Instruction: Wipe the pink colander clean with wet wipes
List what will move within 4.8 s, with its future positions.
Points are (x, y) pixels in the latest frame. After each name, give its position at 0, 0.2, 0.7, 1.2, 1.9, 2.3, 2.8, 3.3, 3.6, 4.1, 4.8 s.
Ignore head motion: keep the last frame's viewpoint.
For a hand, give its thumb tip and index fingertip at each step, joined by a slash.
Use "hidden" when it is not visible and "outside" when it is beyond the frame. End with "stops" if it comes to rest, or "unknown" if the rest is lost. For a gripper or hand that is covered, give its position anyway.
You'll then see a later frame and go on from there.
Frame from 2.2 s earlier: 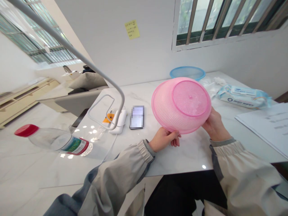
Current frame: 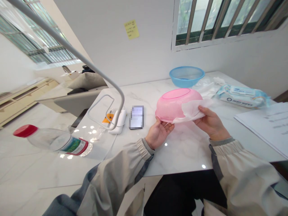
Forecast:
pink plastic colander: (180, 105) (180, 104) (182, 98) (180, 100) (182, 109) (180, 116) (183, 112) (183, 112) (183, 113) (183, 116) (186, 117)
white wet wipe: (193, 110) (192, 110) (189, 120) (185, 121) (168, 126) (162, 129) (161, 125) (165, 123) (166, 125) (167, 129) (171, 133)
left hand: (158, 114)/(168, 116) (156, 113)/(168, 115) (179, 130)/(182, 125) (177, 126)/(179, 123) (161, 118)/(164, 115) (158, 115)/(162, 111) (163, 117)/(166, 112) (169, 121)/(169, 117) (166, 117)/(167, 115) (165, 120)/(169, 119) (168, 127)/(169, 135)
right hand: (196, 107)/(196, 102) (197, 107)/(198, 100) (193, 116)/(195, 111) (195, 113)/(190, 107) (206, 104)/(208, 104) (199, 105)/(200, 101) (202, 105)/(205, 102) (201, 105)/(203, 102) (199, 105)/(202, 102) (198, 107)/(200, 105) (202, 105)/(203, 104)

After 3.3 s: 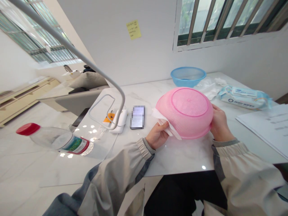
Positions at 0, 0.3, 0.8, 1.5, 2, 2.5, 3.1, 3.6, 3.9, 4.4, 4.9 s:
pink plastic colander: (185, 112) (184, 113) (184, 116) (188, 117) (188, 116) (187, 116) (187, 116) (186, 117) (186, 117) (187, 119) (186, 120)
white wet wipe: (166, 124) (167, 125) (169, 129) (173, 133) (173, 131) (174, 132) (173, 131) (170, 130) (169, 130) (166, 129) (167, 130)
left hand: (170, 121)/(171, 117) (167, 118)/(169, 116) (167, 120)/(170, 119) (170, 127)/(171, 135) (171, 125)/(173, 136) (172, 127)/(174, 132) (171, 126)/(175, 123) (168, 123)/(172, 119) (166, 121)/(171, 117) (164, 118)/(168, 116) (164, 118)/(168, 115)

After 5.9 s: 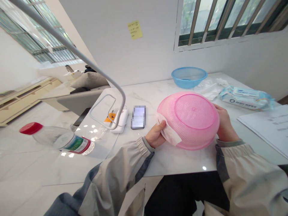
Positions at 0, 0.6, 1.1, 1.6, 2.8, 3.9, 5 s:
pink plastic colander: (188, 120) (189, 119) (187, 114) (187, 114) (186, 113) (188, 109) (198, 117)
white wet wipe: (170, 132) (168, 131) (174, 132) (177, 136) (173, 139) (174, 141) (170, 141)
left hand: (167, 121)/(172, 118) (166, 120)/(172, 118) (169, 124)/(175, 121) (176, 133)/(182, 128) (182, 134)/(183, 133) (185, 137)/(186, 127) (182, 135)/(185, 135)

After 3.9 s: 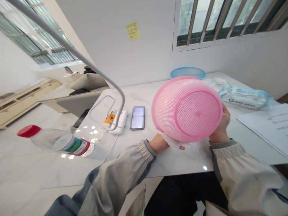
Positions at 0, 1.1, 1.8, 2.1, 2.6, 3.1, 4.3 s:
pink plastic colander: (187, 109) (197, 117) (200, 121) (192, 116) (182, 111) (181, 110) (177, 109)
white wet wipe: (173, 142) (169, 141) (170, 142) (169, 139) (168, 136) (169, 136) (165, 132)
left hand: (184, 138)/(185, 128) (181, 135)/(184, 136) (184, 138)/(184, 139) (179, 133)/(181, 134) (175, 130)/(178, 129) (174, 129)/(177, 128) (172, 126)/(173, 125)

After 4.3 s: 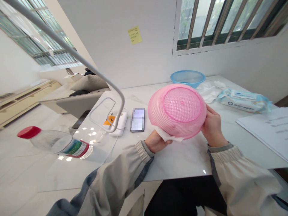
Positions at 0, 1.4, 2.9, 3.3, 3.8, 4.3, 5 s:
pink plastic colander: (177, 112) (171, 109) (182, 104) (183, 103) (182, 105) (185, 104) (181, 107)
white wet wipe: (166, 135) (164, 131) (168, 127) (168, 129) (169, 131) (170, 133) (172, 132)
left hand: (172, 129)/(174, 128) (168, 125)/(169, 121) (171, 124)/(170, 117) (167, 118)/(172, 116) unknown
right hand: (200, 107)/(201, 102) (193, 111)/(193, 103) (203, 108)/(206, 103) (203, 107)/(206, 103) (203, 108)/(205, 103) (207, 106)/(209, 102) (204, 106)/(206, 101)

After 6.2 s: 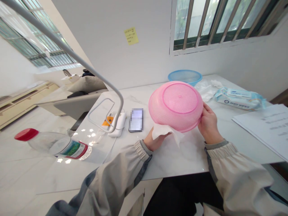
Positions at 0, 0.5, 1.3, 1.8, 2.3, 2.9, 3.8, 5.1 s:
pink plastic colander: (176, 107) (175, 109) (173, 108) (173, 108) (165, 106) (164, 104) (170, 106) (174, 110)
white wet wipe: (168, 131) (168, 132) (165, 132) (165, 135) (162, 128) (161, 126) (167, 131) (175, 120)
left hand: (167, 129)/(167, 126) (170, 130)/(170, 128) (165, 127)/(163, 128) (166, 128)/(166, 131) (163, 123)/(162, 123) (162, 121)/(160, 120) unknown
right hand: (197, 105)/(199, 100) (196, 105)/(198, 101) (195, 105)/(197, 101) (193, 106)/(194, 102) (186, 110)/(187, 113) (178, 131)/(173, 124) (175, 129)/(174, 127) (180, 136)/(174, 130)

